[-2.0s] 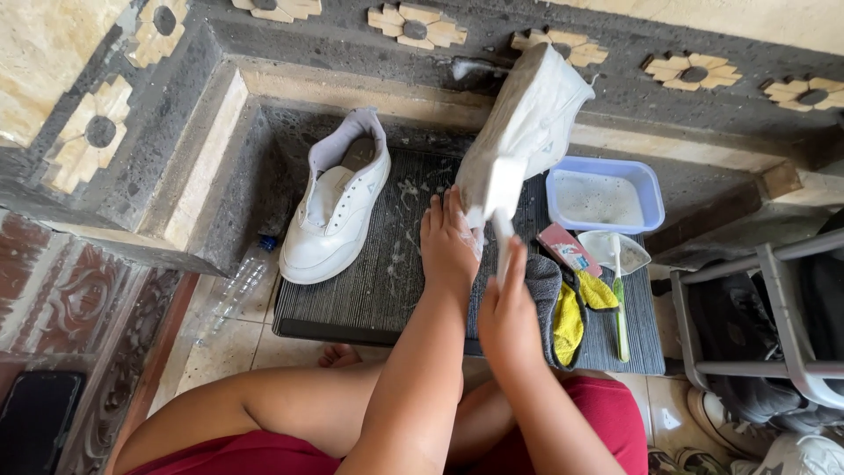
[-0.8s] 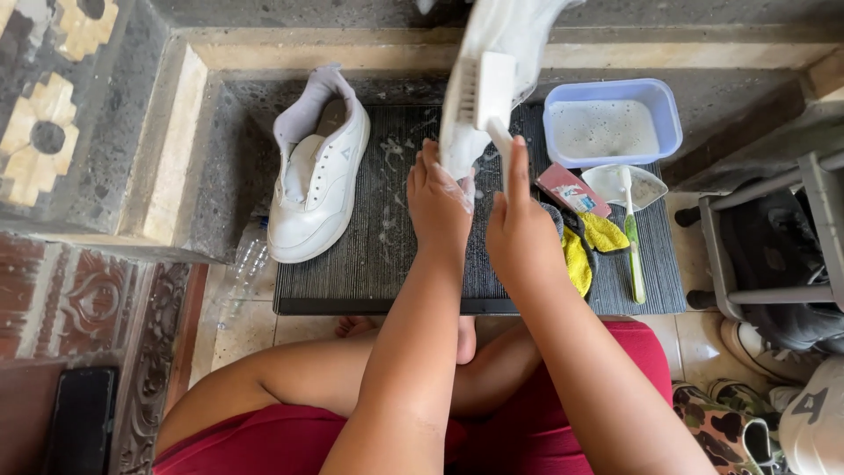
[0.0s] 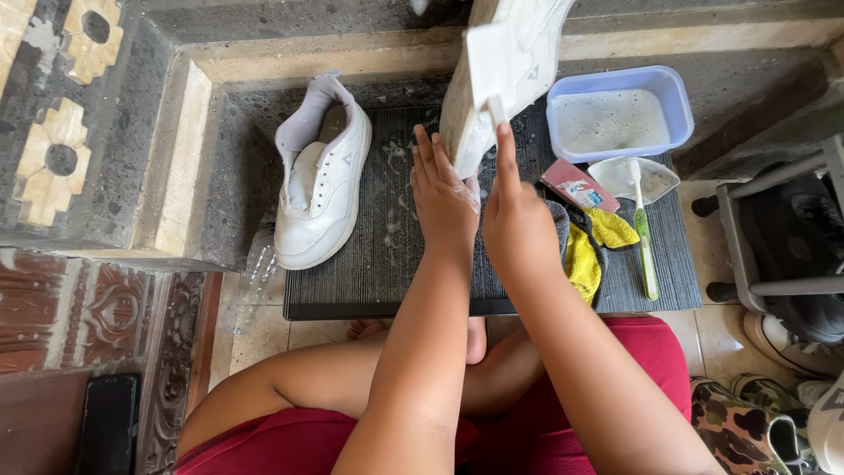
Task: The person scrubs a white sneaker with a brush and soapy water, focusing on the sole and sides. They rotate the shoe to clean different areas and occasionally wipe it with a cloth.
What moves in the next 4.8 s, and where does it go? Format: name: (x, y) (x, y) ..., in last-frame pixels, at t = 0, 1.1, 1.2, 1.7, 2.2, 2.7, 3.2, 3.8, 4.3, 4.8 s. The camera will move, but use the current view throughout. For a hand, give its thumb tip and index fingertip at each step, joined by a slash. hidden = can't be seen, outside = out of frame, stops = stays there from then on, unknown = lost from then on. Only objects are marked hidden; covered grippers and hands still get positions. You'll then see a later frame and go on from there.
soapy white sneaker: (508, 59) (501, 56) (501, 56) (468, 52) (449, 57) (451, 57) (454, 51) (449, 43) (443, 42) (439, 37)
white scrub brush: (493, 92) (489, 127) (473, 168) (468, 212) (533, 171) (528, 167) (521, 168) (509, 176) (507, 175) (507, 162)
left hand: (470, 174)/(433, 138) (468, 173)/(426, 140) (466, 175)/(430, 141) (465, 161)/(465, 140) (435, 156)/(405, 142) (472, 159)/(409, 136) (471, 147)/(401, 122) (479, 127)/(400, 106) (469, 126)/(394, 102) (470, 130)/(398, 80)
right hand: (501, 189)/(506, 129) (493, 215)/(507, 158) (482, 249)/(488, 196) (505, 268)/(505, 225) (541, 236)/(553, 209) (536, 231)/(544, 208) (533, 231)/(542, 205) (522, 240)/(528, 215) (518, 240)/(521, 211) (518, 224)/(527, 199)

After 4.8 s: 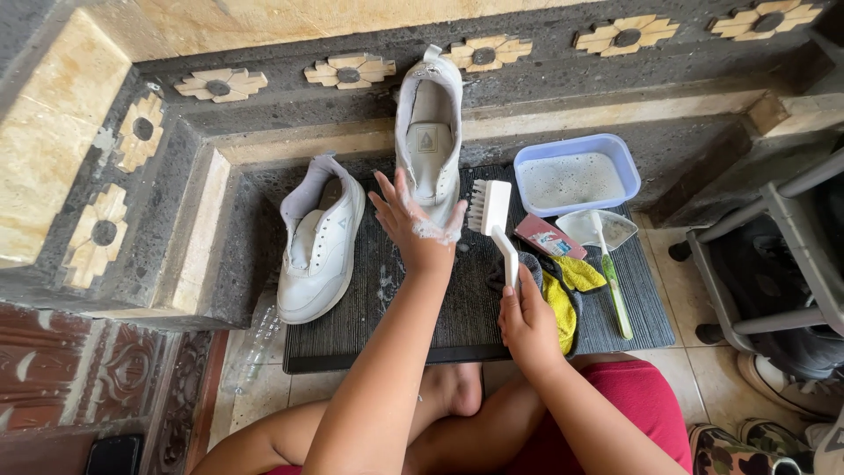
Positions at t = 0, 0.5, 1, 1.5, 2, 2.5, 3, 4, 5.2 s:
soapy white sneaker: (429, 139) (437, 122) (460, 148) (429, 161) (421, 164) (421, 164) (421, 164) (431, 179) (462, 177)
white scrub brush: (497, 232) (505, 232) (515, 225) (505, 229) (509, 227) (569, 191) (570, 195) (427, 185) (491, 207)
left hand: (462, 206)/(398, 169) (464, 145)/(445, 152) (442, 151)/(433, 146) (399, 164)/(387, 164) (431, 221)/(422, 212) (545, 224)/(541, 195) (552, 211)/(545, 187) (468, 273)/(408, 241) (459, 282)/(444, 244)
right hand: (512, 288)/(518, 264) (516, 289)/(526, 266) (519, 281)/(528, 261) (518, 286)/(525, 264) (520, 284)/(530, 261) (580, 251)/(586, 218) (593, 232)/(591, 209) (456, 257)/(457, 213) (503, 283)/(523, 238)

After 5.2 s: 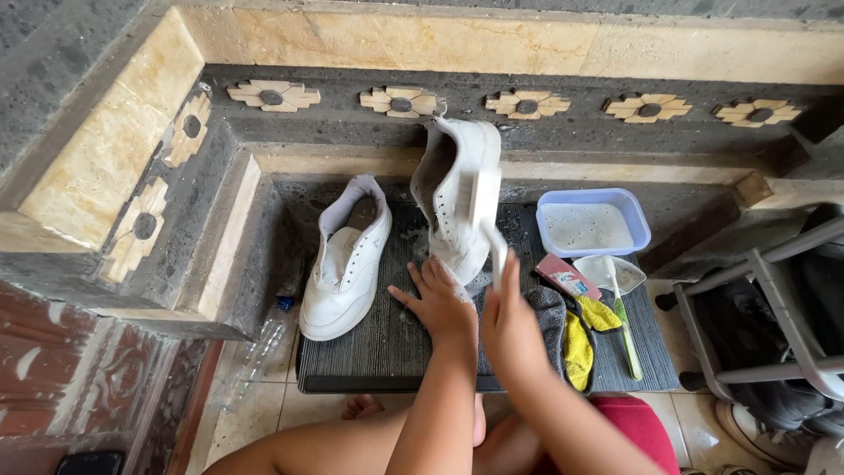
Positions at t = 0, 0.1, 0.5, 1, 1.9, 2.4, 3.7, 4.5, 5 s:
soapy white sneaker: (459, 195) (461, 195) (465, 199) (464, 198) (470, 198) (483, 193) (468, 188) (466, 193) (470, 199)
white scrub brush: (487, 224) (485, 257) (493, 209) (512, 195) (509, 266) (518, 271) (478, 281) (547, 269) (526, 268)
left hand: (443, 297)/(434, 258) (456, 303)/(436, 258) (458, 302)/(442, 260) (467, 289)/(439, 256) (472, 283)/(440, 251) (479, 273)/(439, 240) (461, 274)/(431, 235) (481, 277)/(425, 236) (495, 281)/(434, 231)
right hand: (492, 297)/(513, 256) (485, 328)/(508, 288) (498, 283)/(517, 239) (515, 264)/(539, 223) (509, 332)/(533, 297) (512, 341)/(537, 300) (513, 363)/(504, 310) (538, 346)/(561, 300) (534, 343)/(544, 295)

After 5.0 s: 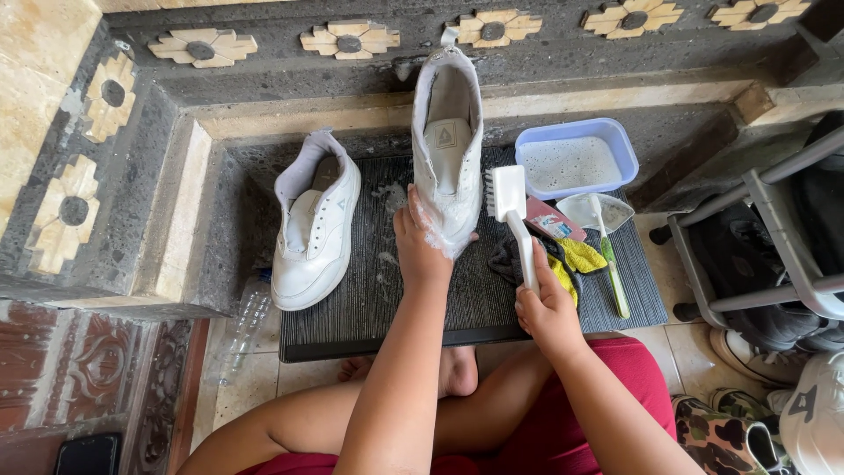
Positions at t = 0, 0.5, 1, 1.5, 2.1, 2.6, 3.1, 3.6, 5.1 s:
white scrub brush: (513, 218) (511, 217) (512, 215) (512, 196) (502, 191) (503, 194) (512, 191) (513, 189) (505, 191)
right hand: (525, 294)/(534, 245) (524, 294)/(534, 243) (525, 289)/(533, 240) (516, 268)/(528, 221) (512, 270)/(523, 222) (508, 269)/(521, 221) (511, 262)/(527, 219) (511, 263)/(528, 222) (506, 258)/(527, 219)

